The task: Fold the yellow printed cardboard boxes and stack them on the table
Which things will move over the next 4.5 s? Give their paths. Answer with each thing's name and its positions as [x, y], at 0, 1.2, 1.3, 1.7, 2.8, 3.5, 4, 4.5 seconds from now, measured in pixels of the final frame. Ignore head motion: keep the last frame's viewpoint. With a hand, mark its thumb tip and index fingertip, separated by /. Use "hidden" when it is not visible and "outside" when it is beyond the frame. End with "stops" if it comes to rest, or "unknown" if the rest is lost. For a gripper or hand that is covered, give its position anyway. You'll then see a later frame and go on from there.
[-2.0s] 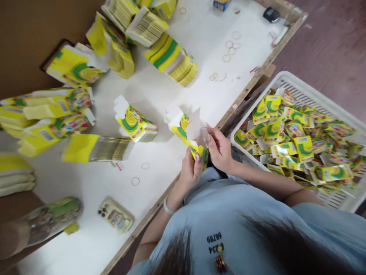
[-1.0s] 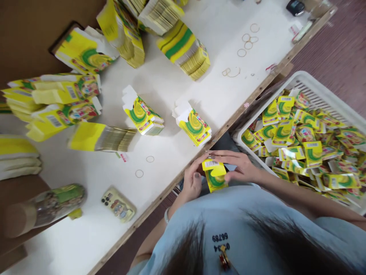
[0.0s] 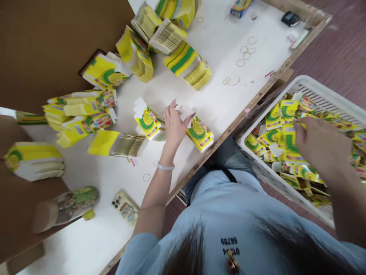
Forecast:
yellow printed cardboard box: [292, 140] [316, 149] [316, 149] [316, 149] [316, 149] [316, 149] [316, 149] hidden
yellow printed cardboard box: [198, 131] [207, 135] [204, 143] [215, 166] [217, 172] [220, 179] [221, 178] [288, 143]
right hand: [285, 128]/[287, 123] [211, 130]/[203, 125] [211, 132]/[202, 129] [213, 161]/[216, 153] [217, 165]/[216, 162] [220, 178]/[212, 164] [224, 177]/[212, 161] [284, 132]/[280, 126]

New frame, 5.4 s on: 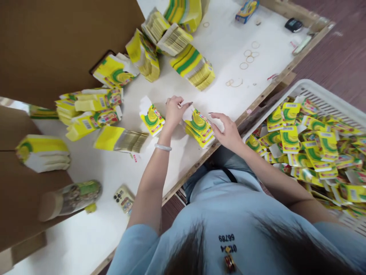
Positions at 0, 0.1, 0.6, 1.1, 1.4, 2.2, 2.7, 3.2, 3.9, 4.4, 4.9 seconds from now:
yellow printed cardboard box: [198, 124] [198, 121] [211, 116] [205, 138] [214, 162] [220, 176] [228, 173] hidden hidden hidden hidden
yellow printed cardboard box: hidden hidden hidden hidden [197, 126] [197, 126] [197, 126] [201, 127] [205, 135] [200, 130] [209, 137]
left hand: [191, 103]/[186, 105] [188, 98]/[186, 101] [199, 138]/[191, 103] [202, 146]/[206, 137] [207, 165]/[198, 145] [211, 167]/[215, 156] [202, 140]/[205, 129] [187, 102]/[185, 106] [201, 147]/[208, 144] [200, 148]/[202, 146] unknown
right hand: [210, 123]/[208, 115] [211, 124]/[211, 114] [207, 121]/[202, 106] [210, 130]/[209, 129] [216, 158]/[216, 150] [218, 175]/[212, 160] [233, 158]/[225, 156] [245, 130]/[247, 113] [211, 123]/[208, 121] [203, 131]/[199, 123] [205, 138]/[199, 129]

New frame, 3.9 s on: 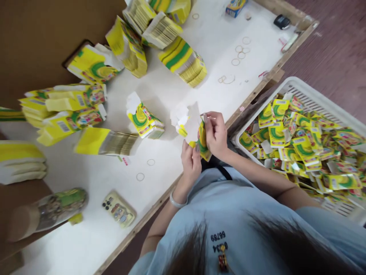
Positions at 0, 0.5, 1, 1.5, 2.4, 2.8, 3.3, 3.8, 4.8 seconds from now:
yellow printed cardboard box: [199, 136] [193, 131] [202, 138] [204, 156] [223, 187] [226, 194] [235, 179] hidden hidden
yellow printed cardboard box: hidden hidden hidden [192, 126] [192, 126] [192, 126] [192, 126] [190, 125] [196, 116]
right hand: [205, 123]/[201, 122] [196, 132]/[191, 124] [199, 139]/[192, 129] [204, 149]/[194, 146] [226, 169]/[218, 162] [224, 189]/[217, 169] [244, 159]/[236, 150] [234, 122]/[236, 108] unknown

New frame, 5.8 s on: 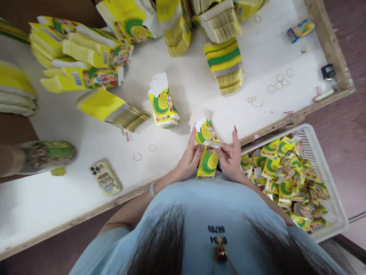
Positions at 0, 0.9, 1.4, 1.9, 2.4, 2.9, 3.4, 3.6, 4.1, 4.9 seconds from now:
yellow printed cardboard box: [209, 160] [253, 154] hidden hidden hidden hidden hidden hidden hidden hidden
yellow printed cardboard box: [204, 131] [204, 131] [213, 125] [232, 130] [212, 135] [210, 156] [209, 159] [211, 159] [264, 160] hidden
yellow printed cardboard box: hidden hidden hidden hidden hidden [205, 128] [205, 128] [205, 128] [205, 128] [213, 131]
left hand: [202, 148]/[206, 134] [206, 122]/[199, 106] [206, 113]/[210, 110] [221, 158]/[221, 122] [209, 142]/[213, 143] [207, 155]/[210, 146] [207, 152]/[214, 143] [209, 152]/[214, 142] [218, 117]/[208, 102] [203, 124]/[213, 115]
right hand: [216, 150]/[214, 143] [251, 145]/[245, 142] [224, 129]/[234, 113] unknown

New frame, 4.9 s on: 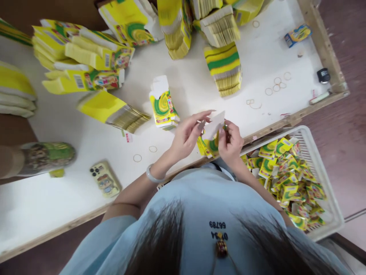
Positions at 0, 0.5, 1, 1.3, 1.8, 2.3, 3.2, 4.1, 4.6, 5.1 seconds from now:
yellow printed cardboard box: [213, 134] [211, 143] [216, 139] [215, 142] [211, 161] [209, 161] [283, 179] hidden hidden hidden
yellow printed cardboard box: hidden hidden hidden hidden [204, 130] [204, 130] [206, 134] [229, 131] [214, 146] [211, 163]
left hand: [204, 127]/[213, 118] [200, 133]/[200, 138] [218, 160]/[221, 133] [211, 145]/[218, 139] [210, 159]/[212, 147] [204, 151]/[213, 143] [205, 114]/[202, 115] [221, 156]/[226, 126] [208, 146]/[206, 129] [205, 152]/[211, 136]
right hand: [218, 132]/[218, 124] [211, 139]/[214, 126] [224, 139]/[223, 125] [224, 136]/[231, 134] [222, 151]/[217, 149] [211, 163]/[210, 148] [283, 166]/[292, 161] [229, 134]/[222, 122] [221, 141]/[230, 132] [217, 158]/[212, 147]

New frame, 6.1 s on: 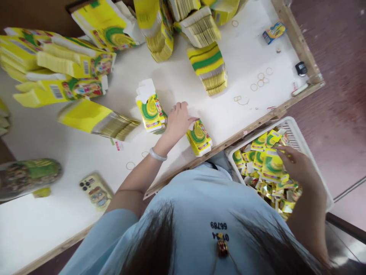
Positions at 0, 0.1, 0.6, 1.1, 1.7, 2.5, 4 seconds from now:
yellow printed cardboard box: [198, 136] [198, 136] [206, 129] [221, 133] [204, 152] [204, 160] hidden
left hand: [197, 115]/[189, 105] [194, 114]/[189, 109] [195, 124]/[193, 126] [213, 158]/[207, 123] [198, 151]/[194, 133] [198, 151]/[204, 142] [192, 112]/[194, 116]
right hand: [272, 150]/[270, 146] [281, 151]/[285, 145] [192, 134]/[195, 117] [214, 136]/[204, 121] [209, 147]/[211, 139] [205, 157]/[202, 144] [206, 131]/[211, 111]

